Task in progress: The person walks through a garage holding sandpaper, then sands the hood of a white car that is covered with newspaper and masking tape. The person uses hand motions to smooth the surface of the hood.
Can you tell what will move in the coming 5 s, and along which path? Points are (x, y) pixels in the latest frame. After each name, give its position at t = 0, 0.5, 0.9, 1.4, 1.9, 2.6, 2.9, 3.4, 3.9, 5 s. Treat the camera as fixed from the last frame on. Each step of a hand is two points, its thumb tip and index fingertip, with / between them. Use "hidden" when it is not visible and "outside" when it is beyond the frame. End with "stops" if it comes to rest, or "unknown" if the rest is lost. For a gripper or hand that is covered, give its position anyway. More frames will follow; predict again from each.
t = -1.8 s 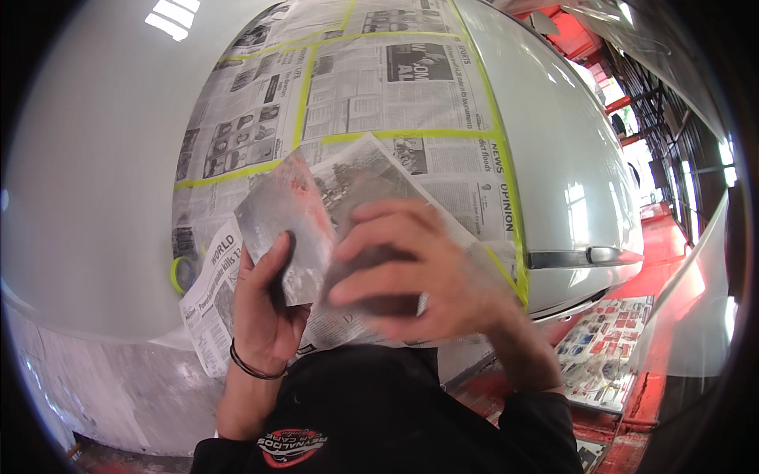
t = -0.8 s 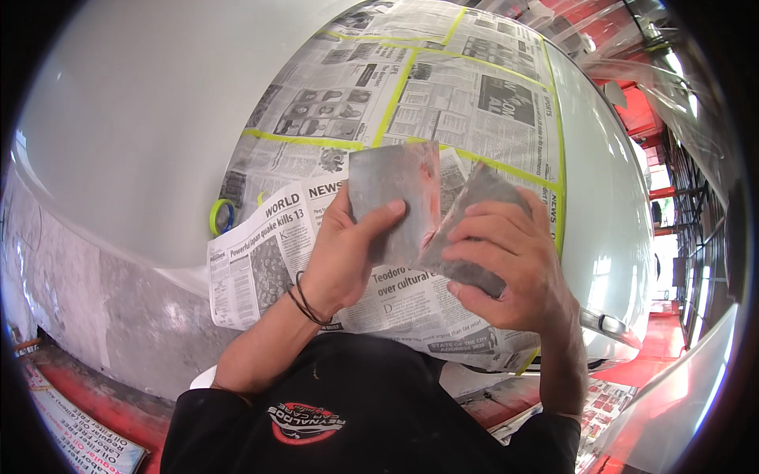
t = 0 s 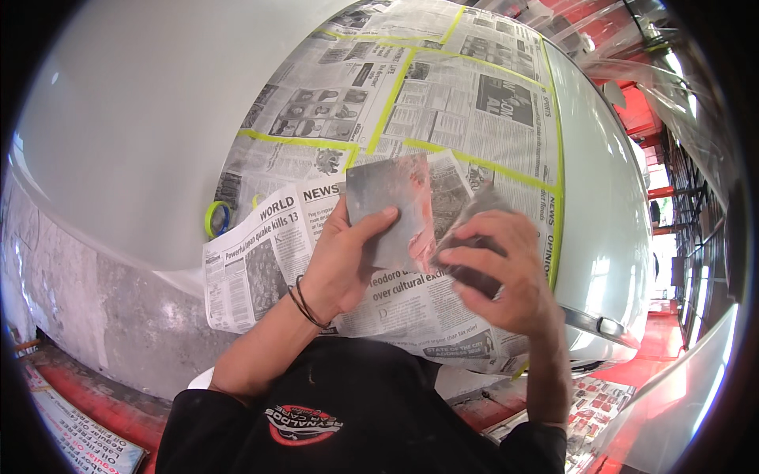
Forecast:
metal putty spreader with pink filler smears: (390, 211) (421, 222) (377, 177) (385, 213) (394, 213) (360, 255) (334, 234) (396, 246) (413, 229) (473, 193)
dark metal putty spreader: (477, 243) (484, 242) (476, 261) (502, 211) (463, 247) (428, 293) (392, 309) (461, 253) (455, 289) (532, 265)
left hand: (396, 212)/(387, 185) (425, 227)/(418, 188) (383, 181)/(374, 156) (389, 215)/(382, 186) (396, 218)/(387, 190) (358, 265)/(354, 229) (327, 235)/(329, 210) (384, 258)/(388, 225) (404, 220)/(402, 195) (475, 192)/(478, 169)
right hand: (465, 288)/(453, 264) (461, 288)/(453, 268) (457, 312)/(448, 289) (485, 268)/(476, 246) (452, 295)/(441, 272) (410, 335)/(395, 309) (379, 363)/(361, 332) (446, 297)/(432, 263) (433, 354)/(434, 318) (504, 295)/(514, 263)

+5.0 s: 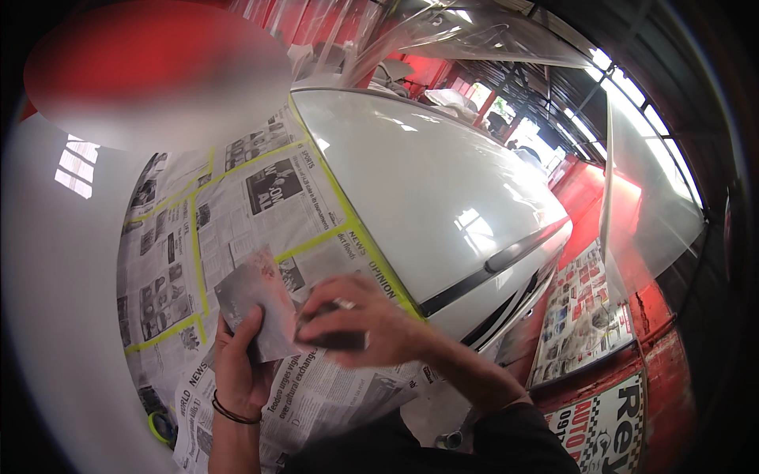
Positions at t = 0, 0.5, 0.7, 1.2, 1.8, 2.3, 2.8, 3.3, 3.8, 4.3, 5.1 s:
metal putty spreader with pink filler smears: (257, 308) (240, 313) (211, 301) (244, 338) (242, 346) (252, 333) (225, 326) (248, 345) (240, 342) (121, 278) (116, 233)
dark metal putty spreader: (336, 320) (314, 317) (305, 342) (310, 297) (304, 321) (292, 315) (293, 347) (301, 311) (291, 355) (321, 206) (283, 280)
left hand: (253, 310)/(252, 286) (243, 319)/(228, 294) (213, 307)/(207, 288) (239, 335)/(234, 315) (238, 343)/(235, 326) (250, 341)/(239, 315) (223, 324)/(216, 309) (245, 343)/(240, 327) (240, 344)/(232, 328) (118, 300)/(109, 271) (116, 255)/(98, 231)
right hand: (339, 355)/(312, 336) (318, 367)/(296, 353) (325, 386)/(295, 375) (335, 336)/(303, 329) (324, 353)/(293, 346) (302, 354)/(283, 344) (314, 381)/(285, 370) (324, 346)/(298, 341) (319, 383)/(287, 375) (354, 208)/(318, 181) (295, 267)/(265, 261)

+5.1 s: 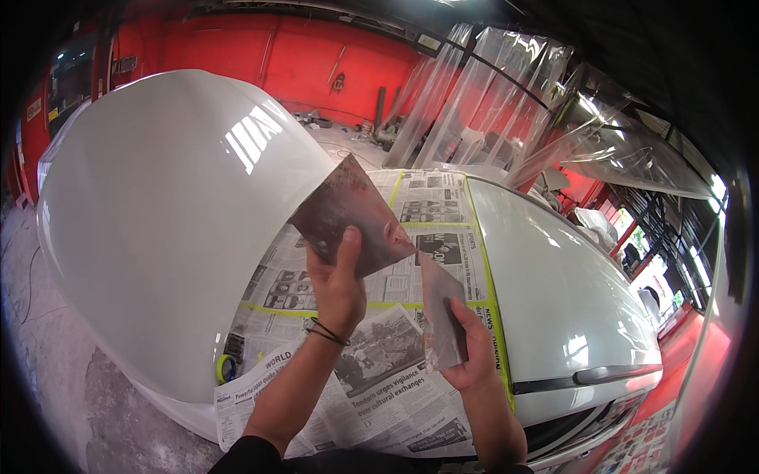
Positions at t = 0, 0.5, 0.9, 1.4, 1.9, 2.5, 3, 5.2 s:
metal putty spreader with pink filler smears: (352, 218) (361, 227) (364, 266) (394, 357) (406, 364) (452, 297) (461, 284) (441, 256)
dark metal putty spreader: (442, 310) (440, 307) (462, 287) (429, 381) (441, 395) (510, 346) (490, 324) (513, 303)
left hand: (349, 231)/(333, 208) (361, 241)/(343, 218) (363, 272)/(360, 259) (398, 366)/(392, 345) (405, 359)/(404, 346) (451, 294)/(451, 284) (461, 279)/(464, 271) (440, 252)/(441, 244)
right hand: (456, 304)/(435, 293) (453, 297)/(436, 290) (460, 292)/(451, 280) (433, 401)/(413, 388) (432, 416)/(427, 390) (514, 360)/(502, 340) (490, 341)/(482, 326) (513, 312)/(503, 293)

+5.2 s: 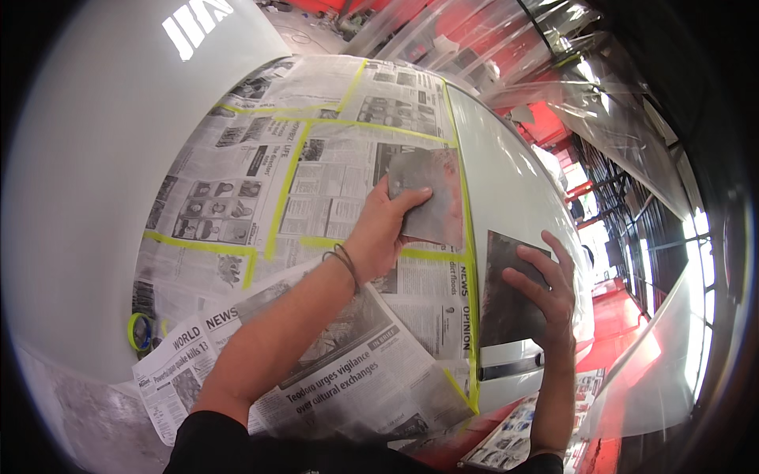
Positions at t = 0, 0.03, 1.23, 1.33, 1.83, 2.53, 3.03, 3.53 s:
metal putty spreader with pink filler smears: (427, 194) (426, 197) (418, 185) (419, 190) (418, 193) (419, 192) (415, 190) (414, 184)
dark metal putty spreader: (515, 289) (512, 293) (510, 256) (508, 255) (503, 251) (500, 251) (495, 249) (505, 238)
left hand: (430, 191)/(427, 175) (429, 192)/(426, 176) (408, 175)/(404, 164) stops
right hand: (510, 298)/(506, 273) (511, 300)/(506, 276) (516, 267)/(502, 247) (515, 264)/(500, 244) (509, 263)/(494, 241) (509, 253)/(492, 242) (502, 246)/(491, 241) (516, 236)/(500, 226)

